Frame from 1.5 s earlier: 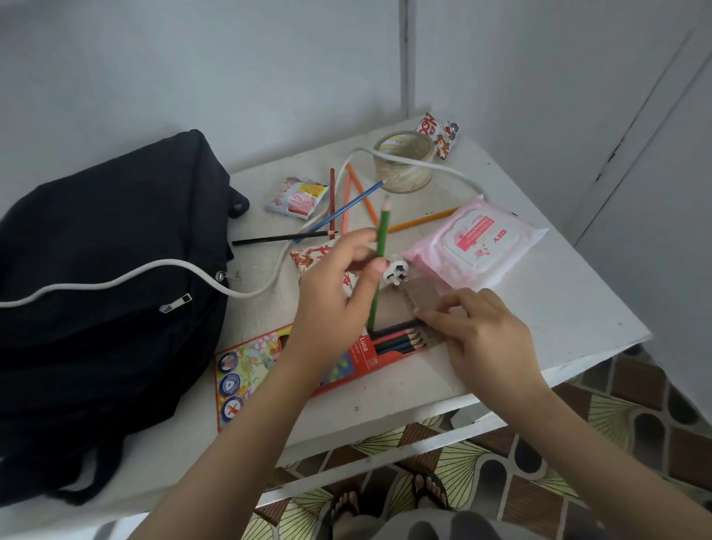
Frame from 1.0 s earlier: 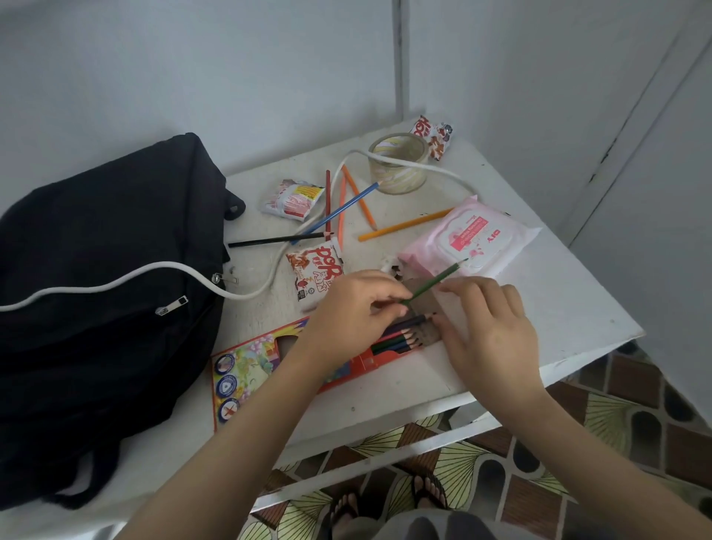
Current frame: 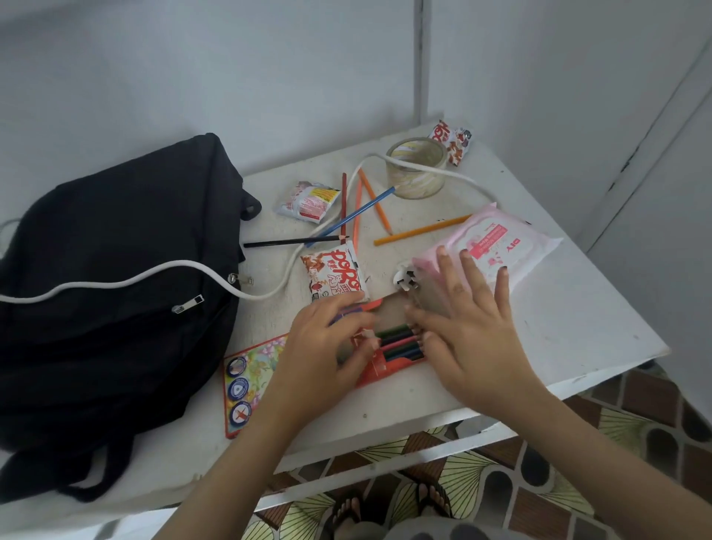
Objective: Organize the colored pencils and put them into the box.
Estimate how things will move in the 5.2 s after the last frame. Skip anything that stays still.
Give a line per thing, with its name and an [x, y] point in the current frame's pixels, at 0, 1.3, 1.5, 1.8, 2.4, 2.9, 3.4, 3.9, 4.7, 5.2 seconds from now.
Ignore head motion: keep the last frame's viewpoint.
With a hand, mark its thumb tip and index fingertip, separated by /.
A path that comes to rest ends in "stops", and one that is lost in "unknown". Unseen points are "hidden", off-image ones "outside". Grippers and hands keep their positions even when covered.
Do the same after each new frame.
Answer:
colored pencil box: [332, 361] [337, 359] [337, 359] [337, 359] [337, 359] [340, 363] [339, 373] [327, 374] [320, 379] [326, 374]
black pencil: [295, 241] [313, 181] [337, 183] [373, 216] [371, 224] [398, 251] [418, 275] [403, 304] [384, 322] [385, 335]
yellow pencil: [423, 230] [419, 297] [414, 303] [411, 307] [423, 302] [389, 328] [396, 332] stops
left hand: [374, 336]/[376, 320] [315, 191]/[312, 174] [337, 198]/[335, 181] [368, 233]/[371, 211] [368, 238]/[370, 219] [395, 262]/[398, 240] [405, 288]/[417, 271] [371, 320]/[381, 317] [395, 373]/[379, 318] [406, 386]/[385, 328]
right hand: [425, 326]/[404, 311] [466, 258]/[453, 272] [456, 272]/[440, 275] [456, 294]/[437, 276] [429, 340]/[421, 305] [439, 365]/[407, 312] [436, 343]/[422, 297] [424, 339]/[423, 294] [402, 357]/[403, 304] [401, 353]/[399, 304]

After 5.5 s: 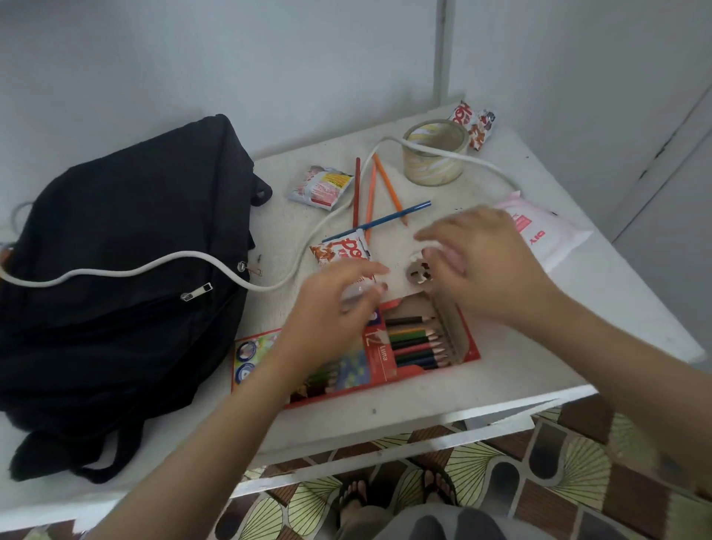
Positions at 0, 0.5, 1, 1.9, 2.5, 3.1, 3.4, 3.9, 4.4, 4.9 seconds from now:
blue pencil: [377, 222] [387, 225] [381, 226] [501, 299] [458, 318] [412, 345] stops
red pencil: [357, 193] [358, 189] [346, 190] [355, 206] [378, 236] [409, 253] [431, 269] [445, 296] [411, 327] [404, 329]
left hand: [382, 283]/[386, 266] [333, 210]/[365, 204] [330, 196]/[334, 188] [350, 204]/[351, 187] [374, 232]/[381, 209] [404, 243]/[415, 213] [431, 257]/[442, 241] [422, 305]/[445, 284] [396, 332]/[398, 317] [361, 249]/[366, 244]
right hand: [427, 247]/[416, 237] [431, 198]/[430, 197] [440, 210]/[427, 212] [576, 247]/[567, 232] [448, 352]/[518, 281] [461, 356]/[446, 336] [465, 354]/[445, 333] [472, 350]/[450, 332] [462, 352]/[436, 315] [416, 231]/[406, 225]

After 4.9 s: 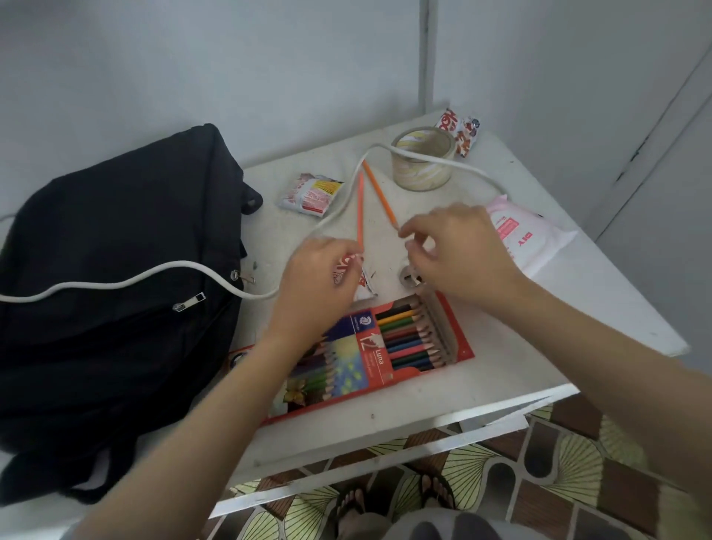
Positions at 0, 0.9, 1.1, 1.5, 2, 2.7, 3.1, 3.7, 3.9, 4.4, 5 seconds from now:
orange pencil: [382, 196] [453, 273] [486, 314] [490, 312] [467, 319] [424, 363] [428, 380] stops
salmon pink pencil: [360, 209] [371, 186] [372, 188] [367, 164] [369, 223] [350, 237] [348, 231] [418, 263] [472, 308] [466, 304] [462, 301]
left hand: [355, 254]/[360, 249] [348, 215]/[350, 197] [340, 215]/[351, 201] [331, 208]/[347, 190] [366, 274]/[378, 260] [359, 280]/[369, 267] [365, 284]/[368, 270] [402, 312]/[411, 294] [415, 324]/[421, 305] [403, 329]/[417, 311] [416, 360]/[407, 308]
right hand: [409, 235]/[399, 230] [505, 193]/[507, 182] [521, 245]/[540, 234] [543, 253]/[567, 248] [478, 297]/[517, 257] [443, 352]/[436, 325] [445, 365]/[436, 327] [449, 361]/[437, 327] [451, 362]/[438, 328] [468, 352]/[473, 308] [438, 357]/[441, 305]

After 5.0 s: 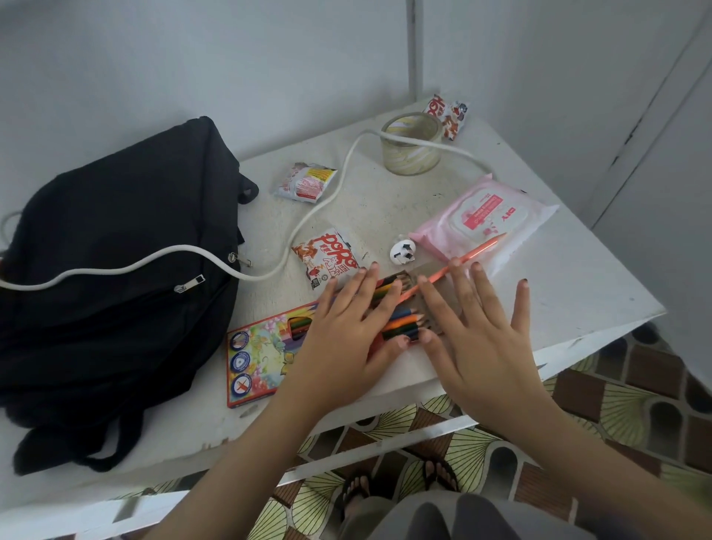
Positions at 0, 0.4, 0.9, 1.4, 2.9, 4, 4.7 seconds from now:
colored pencil box: [336, 336] [336, 336] [332, 344] [328, 350] [329, 358] stops
salmon pink pencil: [445, 271] [423, 299] [409, 317] [395, 312] [375, 338] hidden hidden
left hand: [404, 329]/[396, 283] [395, 328]/[386, 303] [400, 357]/[398, 316] [396, 362]/[383, 314] [369, 392]/[361, 324] [364, 393]/[364, 330] [345, 394]/[347, 332]
right hand: [425, 326]/[428, 278] [440, 305]/[441, 250] [411, 334]/[403, 279] [419, 334]/[414, 304] [411, 369]/[390, 332] [395, 390]/[370, 346] [397, 381]/[368, 334]

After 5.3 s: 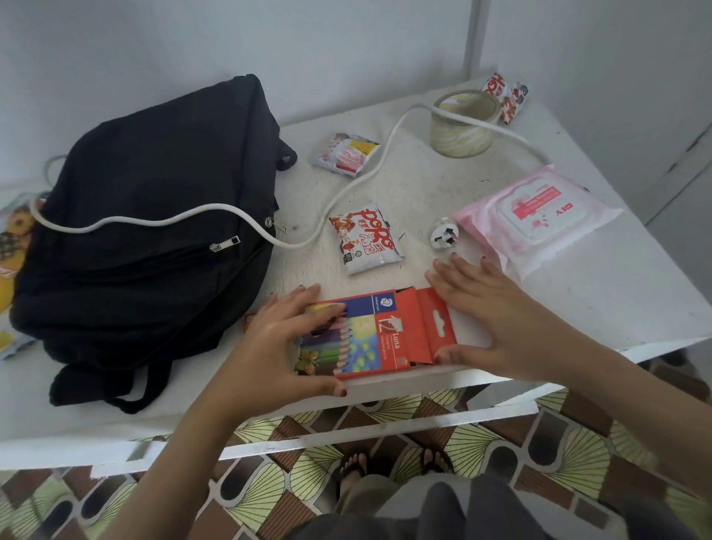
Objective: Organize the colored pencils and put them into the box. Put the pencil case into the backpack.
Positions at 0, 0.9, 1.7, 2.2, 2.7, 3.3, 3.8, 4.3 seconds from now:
colored pencil box: [354, 336] [358, 342] [337, 334] [280, 247] [261, 267] [264, 279] [204, 298] [204, 298]
black backpack: [156, 238] [156, 238] [156, 238] [156, 238] [155, 239] [135, 243] [138, 245] [144, 248]
left hand: [350, 390]/[348, 304] [364, 382]/[356, 304] [330, 375]/[321, 274] [186, 283]/[200, 227] [129, 356]/[165, 289] [110, 367]/[142, 302] [101, 314]/[92, 270] [93, 305]/[118, 288]
right hand: [435, 356]/[423, 266] [403, 387]/[379, 279] [370, 392]/[348, 292] [301, 301]/[327, 240] [260, 306]/[317, 269] [265, 308]/[314, 277] [174, 309]/[208, 267] [151, 244]/[169, 235]

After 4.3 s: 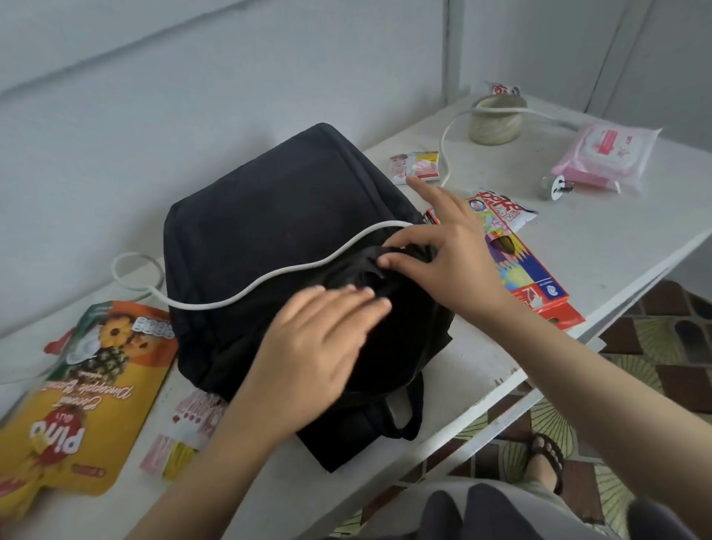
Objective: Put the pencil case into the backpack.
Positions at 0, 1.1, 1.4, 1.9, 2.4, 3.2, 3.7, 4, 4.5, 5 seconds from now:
colored pencil box: [505, 258] [502, 252] [501, 254] [500, 255] [499, 255] [378, 265] [334, 225] [333, 233] [327, 209] [328, 202]
left hand: [357, 327]/[381, 298] [288, 226]/[318, 208] [323, 281]/[332, 224] [291, 197]/[318, 161] [321, 238]/[332, 177] [304, 161]/[321, 119] [287, 169]/[308, 131] [287, 169]/[310, 130] [285, 178]/[304, 132] [291, 175]/[312, 131]
right hand: [379, 253]/[379, 245] [463, 284]/[468, 254] [465, 284]/[468, 254] [470, 286]/[469, 255] [471, 275]/[489, 240] [377, 317]/[379, 269] [306, 266]/[324, 217] [342, 304]/[329, 235] [313, 282]/[330, 243] [302, 258]/[314, 208]

